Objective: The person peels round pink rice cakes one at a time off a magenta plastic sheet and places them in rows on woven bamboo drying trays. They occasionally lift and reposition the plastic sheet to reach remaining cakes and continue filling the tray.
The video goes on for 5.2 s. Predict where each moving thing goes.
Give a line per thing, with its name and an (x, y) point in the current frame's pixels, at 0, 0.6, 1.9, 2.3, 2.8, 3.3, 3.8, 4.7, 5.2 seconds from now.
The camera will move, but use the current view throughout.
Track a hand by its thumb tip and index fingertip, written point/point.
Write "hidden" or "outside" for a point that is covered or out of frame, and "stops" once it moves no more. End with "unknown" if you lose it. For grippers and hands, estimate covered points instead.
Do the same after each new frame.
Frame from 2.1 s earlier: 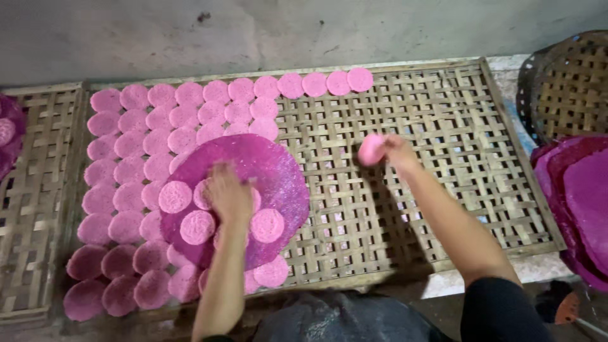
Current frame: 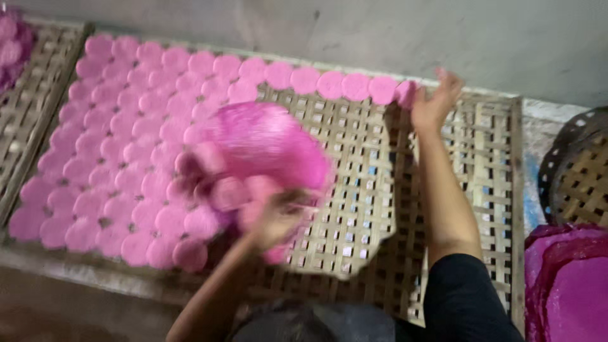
magenta plastic sheet: (261, 166) (365, 192) (359, 196) (401, 194) (370, 195) (357, 196) (368, 184) (331, 176) (343, 164)
round pink rice cake: (408, 94) (443, 105) stops
round pink rice cake: (209, 157) (304, 159) (344, 203) (404, 192) (438, 152) (469, 111) stops
round pink rice cake: (228, 193) (373, 205) (373, 205) (373, 205) (373, 205) (373, 205) (375, 193) (498, 116) (508, 113)
round pink rice cake: (339, 227) (339, 227) (339, 227) (339, 227) (339, 227) (339, 227) (339, 227) (339, 227) (336, 193)
left hand: (315, 213)/(319, 197) (306, 205)/(295, 189) (336, 200)/(333, 194) (348, 239)/(329, 209) (305, 208)/(303, 198) (305, 223)/(297, 213) (330, 207)/(352, 199) (281, 208)/(285, 199) (307, 199)/(310, 190)
right hand: (421, 82)/(440, 61) (307, 175)/(304, 170) (340, 212)/(333, 204) (408, 187)/(404, 180) (452, 150)/(450, 140) (477, 107)/(483, 94) (356, 204)/(366, 202) (505, 112)/(511, 105) (359, 181)/(358, 177)

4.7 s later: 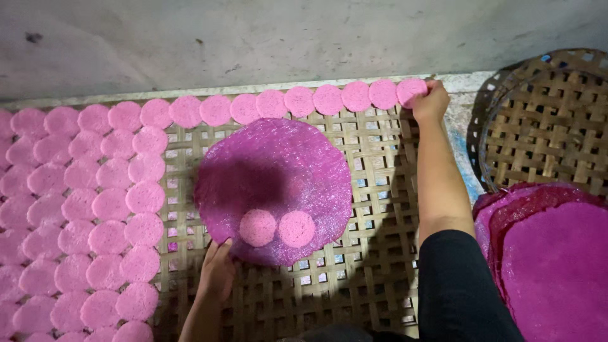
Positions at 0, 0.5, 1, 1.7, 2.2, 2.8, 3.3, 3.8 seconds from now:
magenta plastic sheet: (274, 190) (281, 175) (153, 218) (153, 219) (135, 209) (158, 224) (155, 222) (423, 178)
round pink rice cake: (257, 227) (279, 208) (228, 136) (181, 133) (179, 135) (179, 135) (179, 135) hidden
round pink rice cake: (296, 229) (296, 229) (156, 269) (164, 261) (166, 246) (219, 123) (201, 134) (212, 147)
left hand: (228, 240)/(231, 227) (251, 223)/(254, 211) (117, 285)/(114, 270) (158, 271)/(162, 261) (143, 259)/(153, 238) (122, 292)/(125, 272) (135, 274)/(138, 260) (262, 270)/(264, 237)
right hand: (418, 86)/(421, 78) (297, 191)/(296, 186) (227, 129)/(222, 119) (188, 143)/(191, 132) (199, 203)/(198, 212) (227, 114)/(228, 108) (203, 147)/(207, 125) (513, 214)/(508, 203)

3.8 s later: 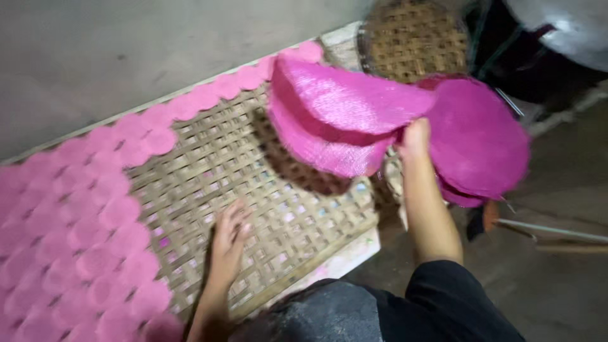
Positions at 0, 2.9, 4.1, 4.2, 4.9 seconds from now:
magenta plastic sheet: hidden outside outside outside (20, 309)
left hand: (245, 226)/(237, 203) outside outside (4, 311)/(15, 295) (66, 240)/(50, 236)
right hand: (405, 109)/(398, 103) (111, 218)/(102, 216) (166, 276)/(155, 278) (185, 269)/(174, 270) (163, 234)/(156, 232)

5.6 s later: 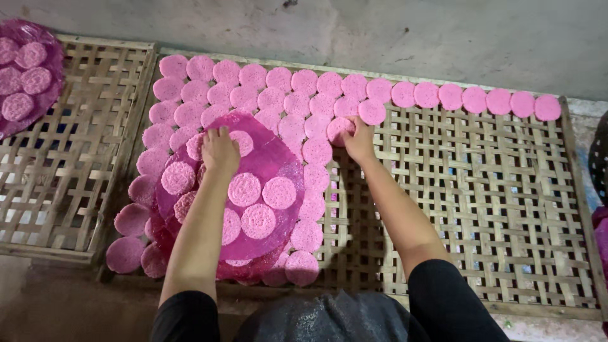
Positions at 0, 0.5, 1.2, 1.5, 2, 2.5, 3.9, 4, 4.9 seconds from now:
round pink rice cake: (238, 143) (312, 154) (342, 154) stops
round pink rice cake: (278, 193) (278, 193) (281, 192) (320, 206) (341, 179) stops
round pink rice cake: (244, 189) (244, 189) (244, 189) (244, 189) (246, 187) (300, 214) (334, 209) stops
round pink rice cake: (258, 220) (258, 220) (258, 220) (258, 220) (258, 220) (258, 220) (336, 240) stops
round pink rice cake: (225, 226) (225, 226) (225, 226) (225, 226) (225, 226) (225, 226) (227, 223) (228, 222) (333, 278)
left hand: (238, 137)/(224, 121) (311, 165)/(308, 160) (275, 187)/(269, 179) (330, 213)/(320, 197) (243, 183)/(233, 169) (299, 232)/(295, 221) (223, 226)/(209, 212) (222, 220)/(208, 211) (294, 258)/(288, 245)
right hand: (337, 125)/(341, 110) (319, 147)/(309, 154) (344, 154)/(357, 132) (328, 199)/(319, 205) (339, 176)/(346, 160) (309, 206)/(296, 209) (339, 240)/(337, 224) (336, 240)/(334, 222) (339, 280)/(334, 265)

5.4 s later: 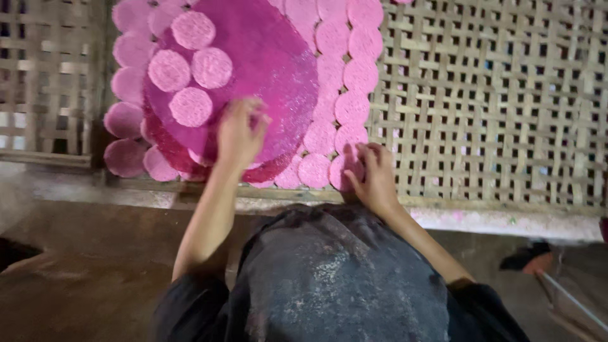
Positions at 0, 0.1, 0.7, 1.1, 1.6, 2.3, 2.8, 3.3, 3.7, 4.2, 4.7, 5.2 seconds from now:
magenta plastic sheet: (233, 81) (233, 81) (233, 81) (233, 81) (233, 81) (249, 66) (235, 63) (235, 54) (235, 54) (245, 75) (247, 79) (251, 80)
round pink rice cake: (212, 67) (212, 67) (240, 60) (370, 38) (401, 20) (395, 14) stops
round pink rice cake: (193, 30) (193, 30) (193, 30) (193, 30) (193, 30) (223, 6) (397, 28) (391, 49) stops
round pink rice cake: (169, 70) (169, 70) (169, 70) (169, 70) (193, 60) (210, 52) (174, 71) (179, 74) (196, 127) (338, 117) (386, 80) (391, 79)
round pink rice cake: (191, 106) (191, 106) (191, 106) (191, 106) (191, 106) (220, 87) (214, 96) (214, 93) (214, 93) (230, 97) (246, 100) (264, 103)
left hand: (265, 121)/(261, 110) (213, 68)/(191, 44) (253, 69)/(246, 60) (237, 51)/(212, 36) (201, 39)/(180, 21) (193, 21)/(192, 17) (147, 35)/(142, 32) (171, 74)/(164, 54) (206, 123)/(197, 117) (270, 147)/(252, 115) (240, 133)/(210, 127) (221, 117)/(224, 108)
right hand: (349, 173)/(360, 146) (352, 164)/(364, 139) (299, 87)/(290, 82) (384, 22)/(381, 14) (401, 8)/outside (313, 18)/outside (397, 26)/(399, 20) (393, 45)/(404, 36) (293, 104)/(291, 98) (349, 117)/(346, 111) (392, 82)/(400, 69) (283, 117)/(276, 104)

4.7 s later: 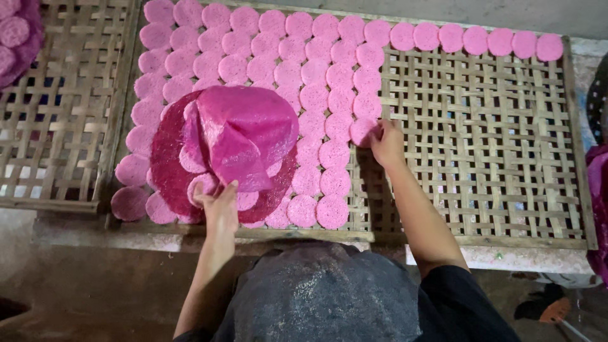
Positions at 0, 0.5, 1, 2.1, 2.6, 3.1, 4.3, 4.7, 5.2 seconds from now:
magenta plastic sheet: (242, 135) (246, 136) (242, 152) (383, 141) outside hidden hidden hidden hidden
round pink rice cake: (240, 152) (255, 155) (380, 152) hidden hidden (364, 159) stops
round pink rice cake: (272, 166) (272, 166) (272, 166) (272, 166) (272, 166) (272, 166) (358, 185) stops
round pink rice cake: (244, 198) (244, 198) (244, 198) (244, 198) (244, 198) (244, 198) (241, 193) (295, 195) (362, 223)
left hand: (234, 182)/(208, 177) (218, 167)/(221, 160) (187, 185)/(192, 186) (384, 212)/(385, 178) (333, 200)/(327, 177) (251, 155)/(237, 137) (232, 189)/(215, 178) (299, 202)/(291, 186) (315, 196)/(304, 186)
right hand: (371, 134)/(377, 123) (272, 166)/(266, 155) (385, 149)/(382, 148) (467, 133)/(466, 131) outside (596, 224)/outside (360, 182)/(365, 169) (347, 190)/(340, 185) (361, 219)/(359, 201)

